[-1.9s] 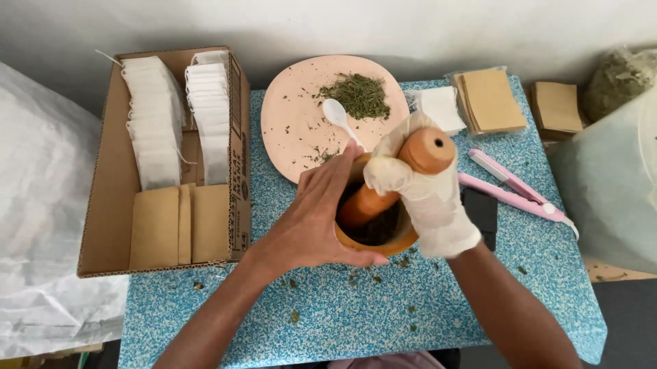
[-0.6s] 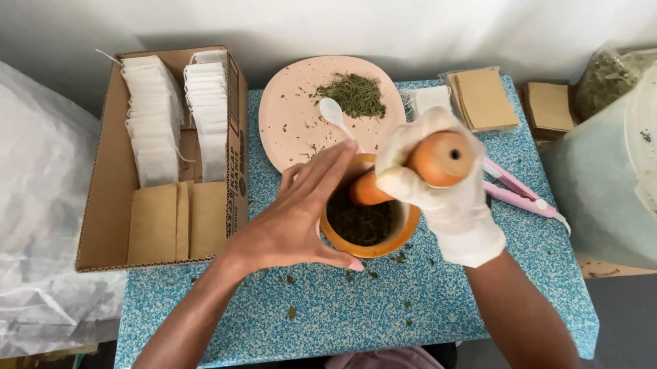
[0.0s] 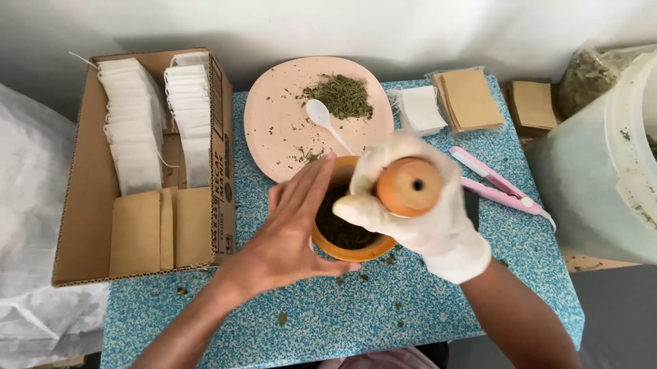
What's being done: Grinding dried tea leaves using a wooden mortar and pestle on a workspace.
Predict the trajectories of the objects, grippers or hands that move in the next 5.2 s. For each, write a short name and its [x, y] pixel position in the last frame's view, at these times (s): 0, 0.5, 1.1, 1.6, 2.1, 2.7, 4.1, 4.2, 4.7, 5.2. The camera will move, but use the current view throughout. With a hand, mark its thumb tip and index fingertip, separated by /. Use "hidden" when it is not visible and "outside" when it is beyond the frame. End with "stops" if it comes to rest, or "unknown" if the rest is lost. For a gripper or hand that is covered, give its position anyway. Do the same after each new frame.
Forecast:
orange wooden pestle: [390, 195] [378, 185] [365, 178] [377, 199] [382, 184] [392, 159] [368, 178] [371, 178] [381, 191] [377, 177]
left hand: [357, 276]/[330, 157] [349, 272]/[331, 151] [359, 274]/[326, 154] [364, 272]/[320, 156] [366, 273]/[319, 159] [366, 275]/[320, 158] [369, 277]/[320, 162] [368, 277]/[321, 162] [360, 277]/[344, 155] [359, 273]/[341, 153]
right hand: [341, 203]/[367, 177] [341, 178]/[368, 162] [337, 159]/[358, 143] [345, 183]/[363, 173] [345, 162]/[360, 156] [345, 139]/[371, 131] [330, 167]/[355, 153] [328, 173]/[355, 159] [345, 179]/[368, 171] [342, 161]/[367, 152]

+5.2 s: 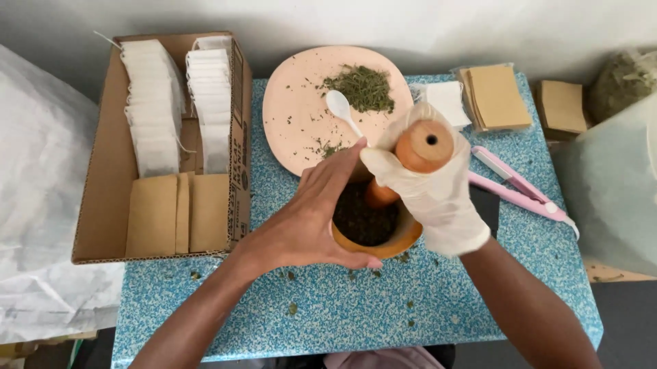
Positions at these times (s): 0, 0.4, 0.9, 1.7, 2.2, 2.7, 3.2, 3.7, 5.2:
orange wooden pestle: [401, 172] [381, 197] [370, 180] [391, 174] [392, 185] [393, 196] [413, 193] [411, 190] [384, 168]
left hand: [377, 270]/[363, 146] [373, 271]/[363, 148] [373, 270]/[364, 162] [372, 272]/[357, 146] [372, 272]/[354, 143] [377, 272]/[355, 142] [374, 272]/[354, 143] [376, 273]/[354, 143] [378, 274]/[357, 148]
right hand: [366, 154]/[392, 146] [339, 184]/[359, 179] [338, 162]/[355, 156] [344, 156]/[375, 153] [350, 173]/[374, 167] [356, 181]/[375, 171] [365, 185]/[390, 172] [359, 171]/[383, 164] [346, 133]/[376, 129]

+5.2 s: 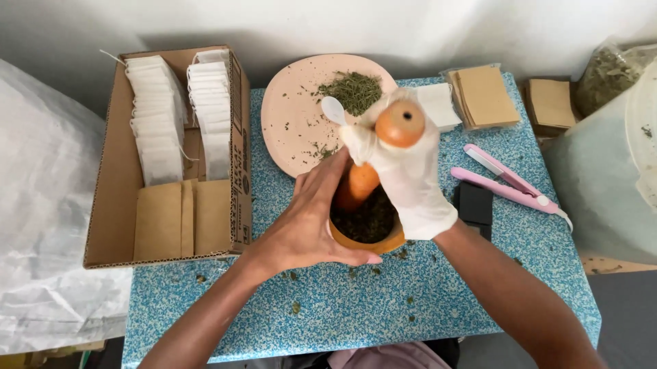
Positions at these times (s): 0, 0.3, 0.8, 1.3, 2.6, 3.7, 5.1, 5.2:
orange wooden pestle: [376, 163] [379, 174] [380, 176] [386, 170] [385, 177] [412, 168] [403, 186] [391, 189]
left hand: [375, 265]/[352, 147] [375, 264]/[351, 148] [375, 265]/[355, 151] [376, 266]/[346, 143] [375, 267]/[340, 144] [366, 267]/[350, 147] [372, 266]/[338, 154] [374, 266]/[338, 153]
right hand: [340, 132]/[367, 127] [339, 140]/[358, 141] [342, 140]/[363, 147] [346, 124]/[369, 135] [344, 165]/[368, 154] [376, 152]/[405, 141] [369, 166]/[391, 161] [354, 173]/[374, 165]

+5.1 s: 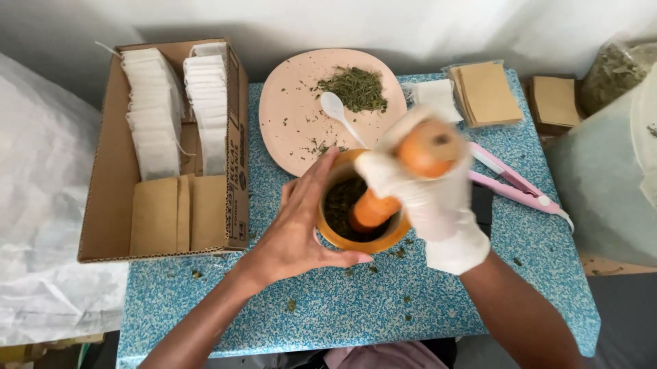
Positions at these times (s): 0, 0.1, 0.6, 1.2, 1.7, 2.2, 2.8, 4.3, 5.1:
orange wooden pestle: [397, 183] [385, 186] [371, 188] [368, 187] [378, 169] [376, 165] [393, 158] [395, 175] [392, 170]
right hand: [363, 163]/[385, 157] [348, 169]/[368, 162] [342, 167]/[364, 156] [335, 164]/[350, 156] [349, 141]/[369, 141] [338, 145]/[365, 135] [355, 140]/[378, 129] [352, 156]/[377, 151] [353, 151]/[372, 149]

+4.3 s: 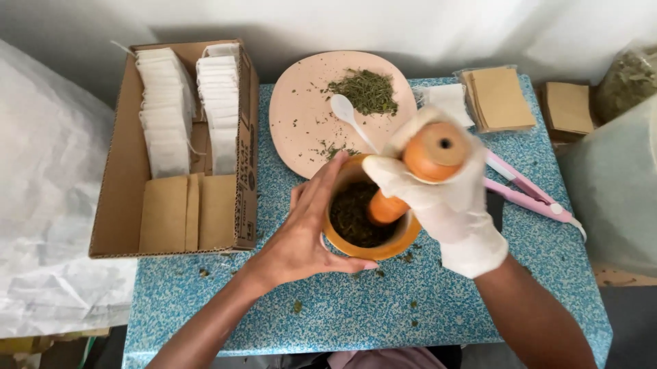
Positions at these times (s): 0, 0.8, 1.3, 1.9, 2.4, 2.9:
orange wooden pestle: [409, 181] [406, 176] [387, 162] [383, 156] [388, 171] [393, 170]
right hand: [366, 161]/[391, 157] [367, 156]/[387, 155] [359, 120]/[378, 133] [346, 117]/[371, 123] [355, 150]/[380, 146] [355, 155]/[384, 147]

